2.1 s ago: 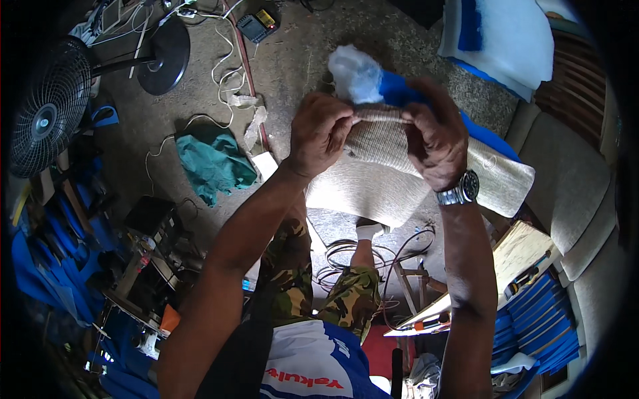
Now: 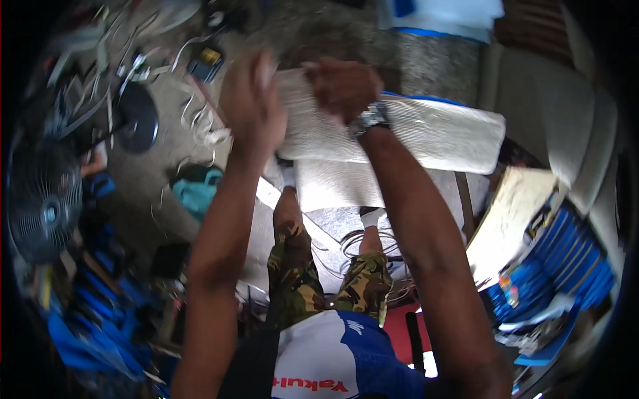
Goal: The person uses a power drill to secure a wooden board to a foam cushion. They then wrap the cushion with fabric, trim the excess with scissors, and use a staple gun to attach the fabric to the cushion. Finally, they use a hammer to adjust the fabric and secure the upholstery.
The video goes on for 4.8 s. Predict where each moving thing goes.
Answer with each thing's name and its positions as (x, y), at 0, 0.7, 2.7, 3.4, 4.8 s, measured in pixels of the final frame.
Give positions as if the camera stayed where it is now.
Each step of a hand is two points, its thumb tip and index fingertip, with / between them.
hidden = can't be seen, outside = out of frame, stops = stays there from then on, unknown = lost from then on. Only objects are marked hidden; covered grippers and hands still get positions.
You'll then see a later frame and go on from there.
beige upholstered sofa section: (374, 140) (426, 160) (302, 138) (298, 103) (470, 316)
left hand: (268, 74)/(269, 53) (471, 120)/(488, 91) (130, 158)/(145, 142) (140, 141)/(156, 130) (524, 156)/(502, 141)
right hand: (315, 83)/(315, 82) (397, 248)/(397, 247) (389, 209)/(390, 205) (396, 179)/(392, 179) (454, 366)/(452, 370)

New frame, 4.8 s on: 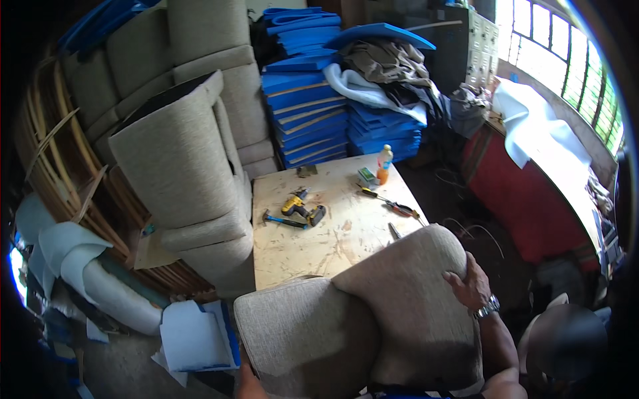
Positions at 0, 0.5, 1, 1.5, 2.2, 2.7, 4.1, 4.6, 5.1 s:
beige upholstered sofa section: (364, 319) (356, 306) (358, 304) (361, 305) (343, 294) (329, 278) (327, 239) (330, 220) (327, 216)
left hand: (238, 346)/(248, 344) (242, 335)/(254, 333) (273, 371)/(289, 368) (279, 388)/(295, 383) (232, 335)/(258, 342) (207, 329)/(211, 336) (220, 234)/(208, 220) (250, 245)/(233, 228) (303, 241)/(292, 226)
right hand: (446, 277)/(467, 251) (405, 233)/(431, 208) (394, 233)/(411, 199) (429, 213)/(428, 209) (408, 278)/(409, 250) (380, 263)/(388, 241) (391, 258)/(396, 249) (373, 237)/(369, 221) (397, 264)/(396, 268)

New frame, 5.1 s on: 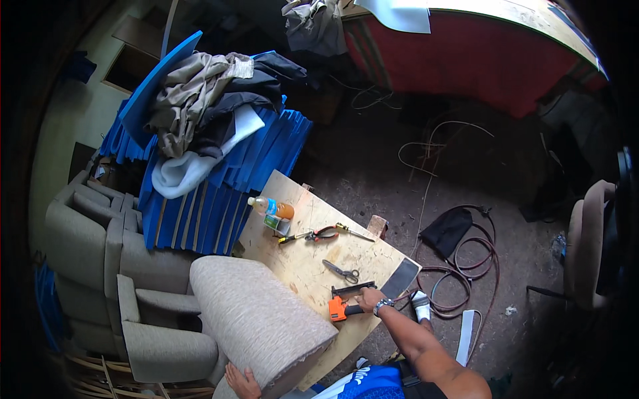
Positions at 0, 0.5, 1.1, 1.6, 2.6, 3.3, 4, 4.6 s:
beige upholstered sofa section: (255, 329) (259, 329) (249, 353) (254, 364) (253, 360) (253, 364) (245, 364) (243, 367)
large black-handled scissors: (341, 272) (341, 273) (353, 253) (382, 319) (287, 352) (254, 380) (214, 378) (237, 398)
left hand: (250, 370)/(237, 363) (253, 377)/(235, 372) outside/(220, 385) (262, 392)/(252, 384) (248, 378)/(247, 379) (247, 380)/(246, 380) (242, 378)/(244, 381) (245, 383)/(246, 382)
right hand: (356, 298)/(362, 294) (355, 293)/(353, 279) (366, 259)/(373, 255) (398, 321)/(406, 324) (324, 361)/(320, 353) (299, 394)/(294, 383) (217, 383)/(209, 372) outside

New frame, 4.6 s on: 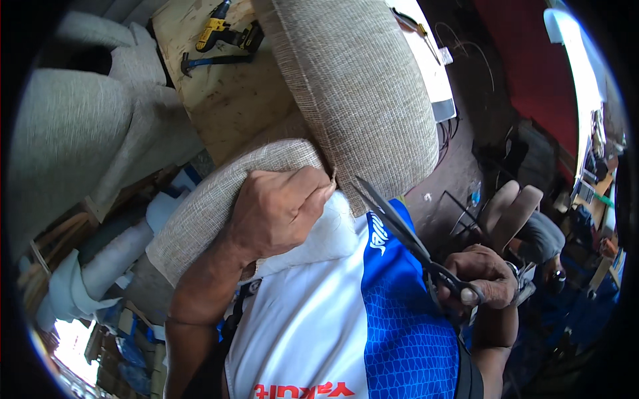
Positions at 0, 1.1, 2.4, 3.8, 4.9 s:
beige upholstered sofa section: (319, 140) (313, 148) (313, 138) (302, 123) (302, 123)
large black-handled scissors: (414, 244) (377, 272) (370, 272) (410, 114) (407, 60)
left hand: (327, 189)/(323, 186) (317, 230)/(321, 227) (319, 229)/(323, 220) (371, 207)/(368, 199) (348, 243)/(344, 240)
right hand: (467, 296)/(449, 297) (403, 289)/(393, 311) (386, 290)/(380, 299) (402, 156)/(401, 154) (407, 72)/(407, 71)

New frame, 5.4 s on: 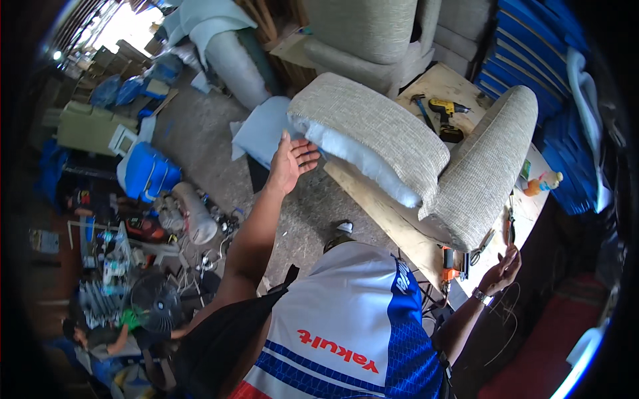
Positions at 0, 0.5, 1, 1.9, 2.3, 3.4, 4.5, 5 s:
beige upholstered sofa section: (439, 160) (439, 160) (437, 166) (449, 165) (444, 180) (421, 193) (448, 182) (442, 179)
left hand: (286, 134)/(306, 142) (278, 128)/(293, 133) (341, 117)/(345, 99) (421, 167)/(420, 160) (427, 136)/(431, 137) (487, 240)/(489, 226) (432, 185)/(434, 195) (450, 192)/(457, 204)
right hand: (513, 254)/(517, 247) (444, 229)/(464, 209) (436, 224)/(440, 212) (446, 192)/(452, 181) (430, 220)/(438, 208) (412, 232)/(420, 235) (411, 226)/(423, 229) (406, 229)/(418, 230)

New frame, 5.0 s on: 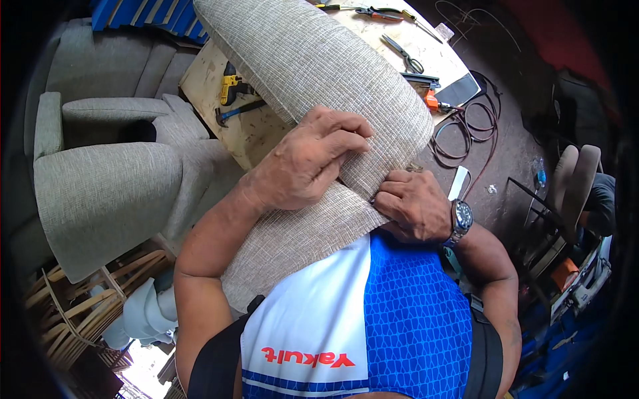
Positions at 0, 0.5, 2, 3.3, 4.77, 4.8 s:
beige upholstered sofa section: (319, 140) (320, 130) (327, 130) (329, 135) (316, 164) (320, 162)
left hand: (342, 162)/(361, 158) (335, 191)/(343, 186) (354, 219)/(366, 200) (342, 239)/(362, 200) (348, 190)/(296, 144) (354, 198)/(301, 147)
right hand: (382, 221)/(386, 207) (373, 226)/(382, 210) (372, 226)/(376, 212) (364, 242)/(381, 201) (347, 217)/(362, 211) (347, 217)/(360, 212)

